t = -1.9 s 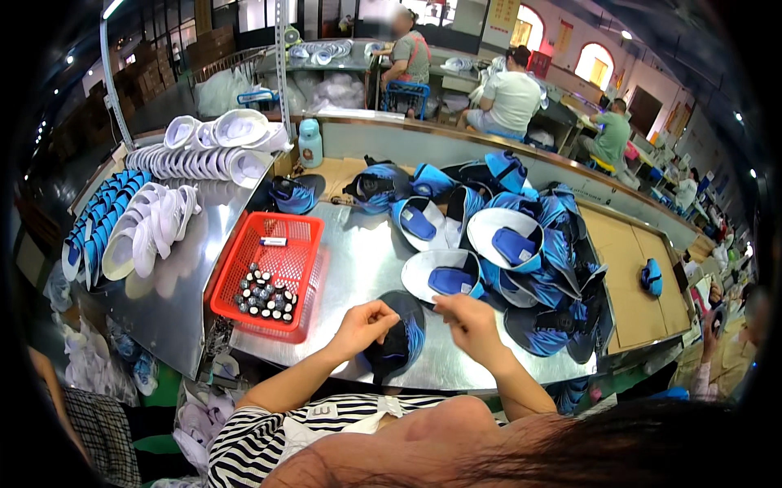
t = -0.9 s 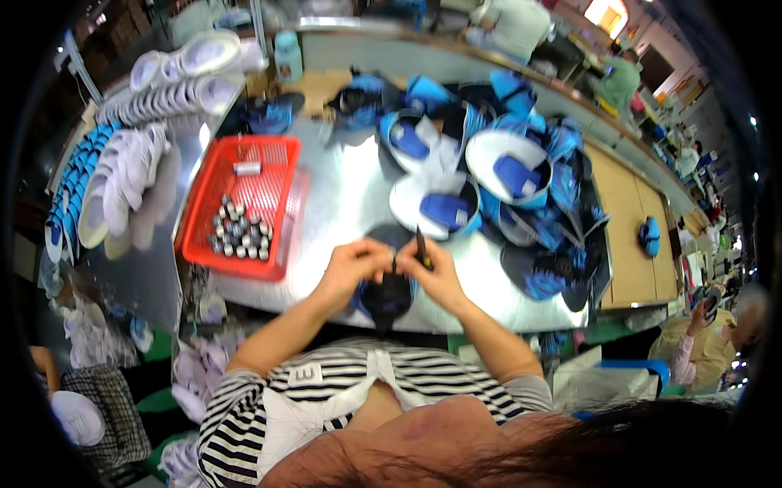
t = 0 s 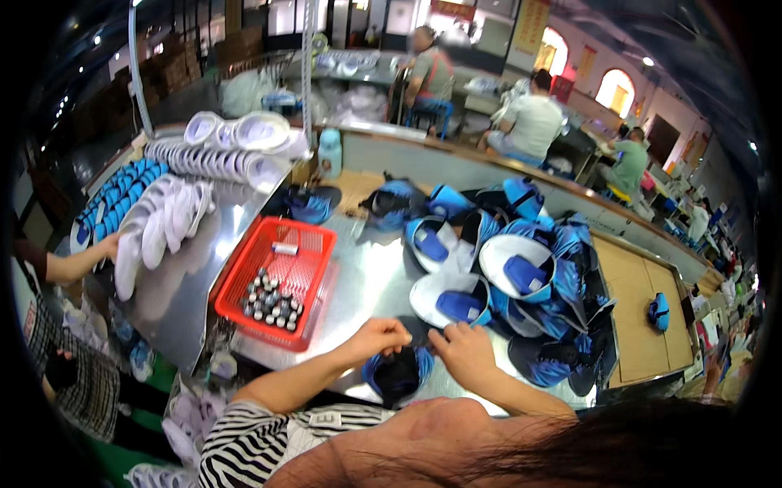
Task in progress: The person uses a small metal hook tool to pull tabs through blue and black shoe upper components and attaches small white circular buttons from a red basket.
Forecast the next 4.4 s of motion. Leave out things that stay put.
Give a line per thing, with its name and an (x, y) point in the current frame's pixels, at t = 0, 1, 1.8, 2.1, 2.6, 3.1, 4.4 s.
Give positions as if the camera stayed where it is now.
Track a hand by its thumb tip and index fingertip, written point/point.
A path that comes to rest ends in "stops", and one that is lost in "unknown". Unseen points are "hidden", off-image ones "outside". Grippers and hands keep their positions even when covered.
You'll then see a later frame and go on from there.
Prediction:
small dark metal hook tool: (441, 334) (436, 342) (441, 335) (442, 332) (414, 379) (396, 354) (441, 335)
small round black and white button: hidden hidden (403, 350) (394, 339) (396, 326) (394, 333) (411, 342)
left hand: (408, 338)/(405, 342) (412, 339)/(408, 342) (403, 340)/(403, 349) (389, 334)/(393, 343) (385, 318)/(390, 324) (387, 324)/(395, 330) (407, 341)/(412, 340)
right hand: (439, 350)/(437, 335) (436, 355)/(428, 327) (454, 341)/(454, 337) (441, 344)/(442, 335) (413, 388)/(396, 380) (395, 352)/(393, 344) (421, 348)/(423, 347)

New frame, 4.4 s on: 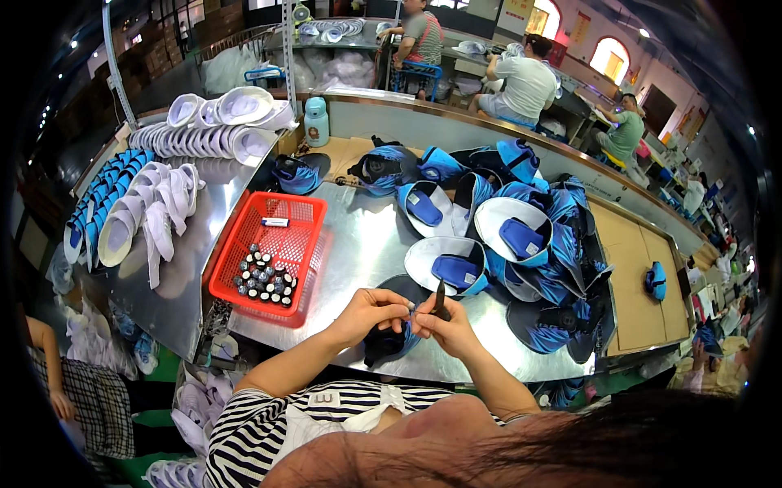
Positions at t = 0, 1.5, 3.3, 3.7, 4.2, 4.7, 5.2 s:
small dark metal hook tool: (440, 301) (423, 328) hidden (468, 269) (475, 293) (477, 315) (487, 316)
blue and black shoe upper: (395, 325) (395, 325) (288, 169) (297, 170) stops
blue and black shoe upper: (385, 168) (385, 168) (385, 168) (385, 168) (383, 172) (382, 176) (358, 299)
blue and black shoe upper: (446, 266) (446, 266) (442, 261) (417, 259) (428, 277) (438, 283) (438, 283)
small round black and white button: (409, 310) (401, 314) hidden (282, 187) stops
left hand: (405, 309)/(410, 308) (399, 310)/(400, 314) (285, 212)/(285, 199) (361, 200)/(382, 171) (360, 205)/(377, 185) (363, 200)/(369, 193) (375, 342)/(369, 333)
right hand: (420, 317)/(421, 315) (422, 340)/(418, 319) (468, 297)/(465, 290) (454, 277)/(455, 276) (466, 289)/(466, 297) (483, 292)/(475, 291) (473, 311)/(469, 301)

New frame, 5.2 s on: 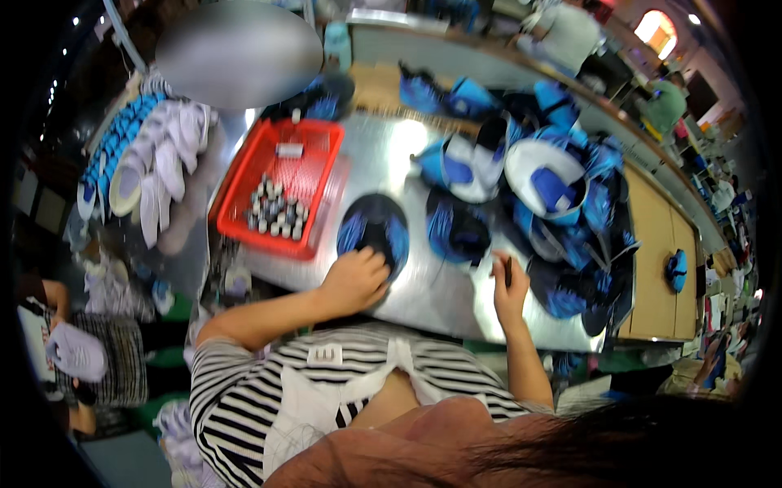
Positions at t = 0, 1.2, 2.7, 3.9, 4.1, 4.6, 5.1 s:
small dark metal hook tool: (508, 272) (444, 242) (426, 231) (431, 227) (448, 225) (448, 227) (433, 242)
blue and black shoe upper: (373, 238) (382, 264) stops
small round black and white button: hidden hidden (369, 222) (396, 228) (418, 224) (419, 228) (405, 243)
left hand: (387, 285)/(381, 276) (387, 224)/(392, 208) (366, 227)/(371, 208) (381, 235)/(384, 230) (387, 240)/(384, 245) (397, 246)/(388, 250) (398, 252)/(397, 249)
right hand: (494, 263)/(492, 252) (428, 239)/(427, 240) (398, 234)/(399, 235) (407, 229)/(406, 225) (425, 228)/(422, 223) (425, 232)/(423, 230) (412, 246)/(412, 241)

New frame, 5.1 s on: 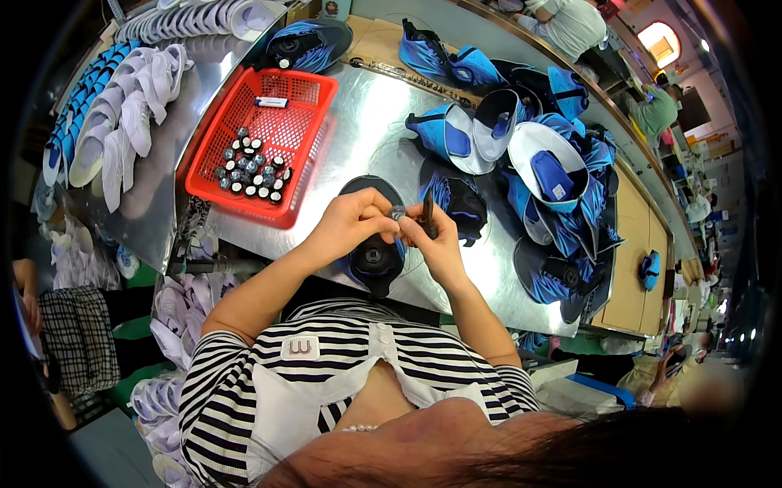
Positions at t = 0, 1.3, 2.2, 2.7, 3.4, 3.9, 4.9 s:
small dark metal hook tool: (429, 215) (429, 208) (434, 213) (437, 215) (415, 245) (422, 225) (422, 237)
small round black and white button: (398, 213) (395, 219) hidden hidden (386, 231) (395, 230) (397, 230)
left hand: (391, 224)/(389, 220) (389, 226)/(395, 220) (406, 200)/(412, 198) (401, 225)/(402, 227) (385, 231)/(383, 233) (392, 227)/(389, 233) (391, 232)/(394, 231)
right hand: (406, 218)/(406, 212) (403, 210)/(403, 209) (485, 209)/(480, 221) (430, 210)/(426, 207) (404, 266)/(400, 237) (427, 235)/(427, 217) (424, 230)/(421, 214)

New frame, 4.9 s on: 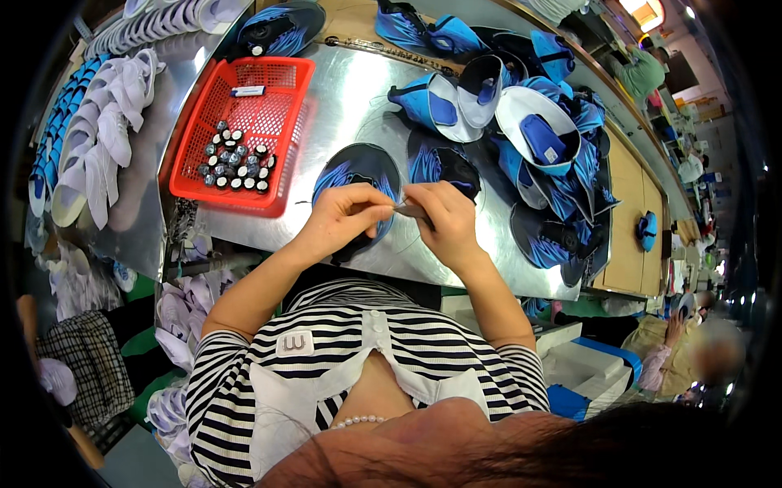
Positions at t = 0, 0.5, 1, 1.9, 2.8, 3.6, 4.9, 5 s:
small dark metal hook tool: (415, 212) (412, 213) (412, 211) hidden hidden (396, 221) (410, 210) (406, 210)
blue and black shoe upper: (356, 199) (356, 199) (356, 199) (270, 30) (283, 29) stops
blue and black shoe upper: (444, 165) (444, 165) (444, 165) (414, 178) (373, 193) (362, 203) stops
blue and black shoe upper: (434, 106) (434, 106) (434, 106) (434, 106) (453, 109) (456, 165) stops
small round black and white button: (390, 207) (373, 199) (384, 204) outside (247, 52) stops
small round black and white button: hidden hidden hidden hidden hidden (283, 132) (355, 190) (359, 197)
left hand: (384, 210)/(386, 209) (373, 205)/(376, 207) (383, 210)/(379, 212) (248, 3)/outside (373, 228)/(407, 208) (285, 144)/(291, 133) (352, 199)/(357, 170) (355, 203)/(360, 172)
right hand: (417, 205)/(413, 189) (406, 220)/(410, 204) (405, 227)/(401, 191) (437, 173)/(440, 163) (499, 146)/(502, 136) (405, 222)/(387, 212) (382, 204)/(386, 202) (382, 203)/(383, 202)

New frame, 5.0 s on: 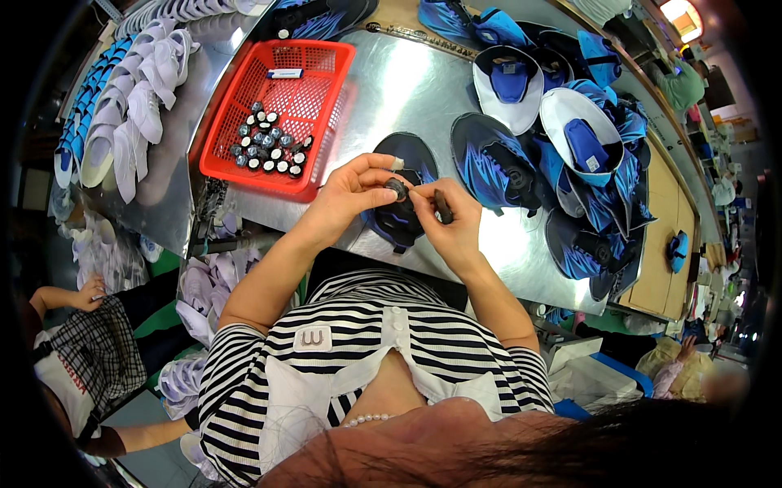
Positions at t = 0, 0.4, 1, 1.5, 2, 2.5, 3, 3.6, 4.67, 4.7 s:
small dark metal hook tool: (442, 206) (447, 198) (473, 169) (458, 172) (443, 177) (476, 170) (459, 215) (445, 203) (452, 207) (457, 207)
small round black and white button: (395, 189) (413, 175) (442, 157) (426, 165) (403, 186) (397, 182) (423, 190) (417, 193) (428, 199) (432, 200)
left hand: (390, 195)/(397, 163) (363, 205)/(373, 163) (414, 180)/(410, 191) (410, 183)/(405, 188) (399, 195)/(405, 194) (386, 163)/(397, 167) (423, 189)/(424, 192) (414, 191)/(415, 194) (427, 204)/(415, 207) (427, 198)/(418, 205)
right hand: (418, 197)/(419, 196) (419, 182)/(422, 169) (449, 162)/(446, 156) (437, 170)/(434, 169) (417, 189)/(418, 178) (468, 170)/(458, 179) (475, 200)/(473, 184) (431, 210)/(440, 195) (445, 230)/(446, 201) (450, 223)/(453, 200)

